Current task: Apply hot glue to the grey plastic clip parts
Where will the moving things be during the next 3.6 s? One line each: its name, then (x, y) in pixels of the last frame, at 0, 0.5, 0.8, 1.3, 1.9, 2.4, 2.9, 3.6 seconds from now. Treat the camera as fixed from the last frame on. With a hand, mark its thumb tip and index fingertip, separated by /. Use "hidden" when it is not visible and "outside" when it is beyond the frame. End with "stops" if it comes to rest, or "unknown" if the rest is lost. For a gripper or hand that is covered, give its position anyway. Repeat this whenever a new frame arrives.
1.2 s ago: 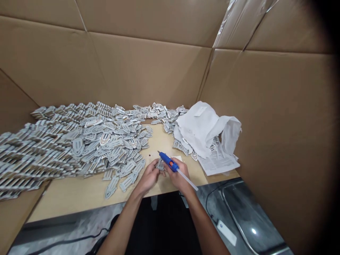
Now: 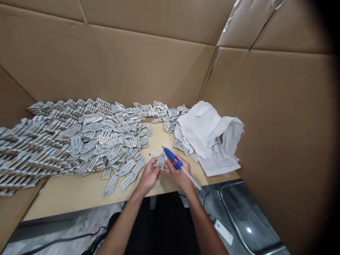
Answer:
blue hot glue gun: (173, 159) (175, 169) (173, 168) (173, 168) (176, 165) (177, 172) stops
left hand: (164, 165)/(164, 160) (163, 160)/(160, 160) (164, 163)/(160, 159) (165, 164)/(160, 160) (164, 162)/(159, 162) (162, 162)/(160, 164) (162, 164)/(159, 167) (161, 165)/(158, 168)
right hand: (167, 160)/(169, 162) (168, 175)/(165, 169) (167, 172)/(165, 170) (167, 172)/(164, 170) (170, 168)/(171, 168) (171, 177)/(178, 180) (169, 176)/(177, 179) (168, 175)/(177, 180)

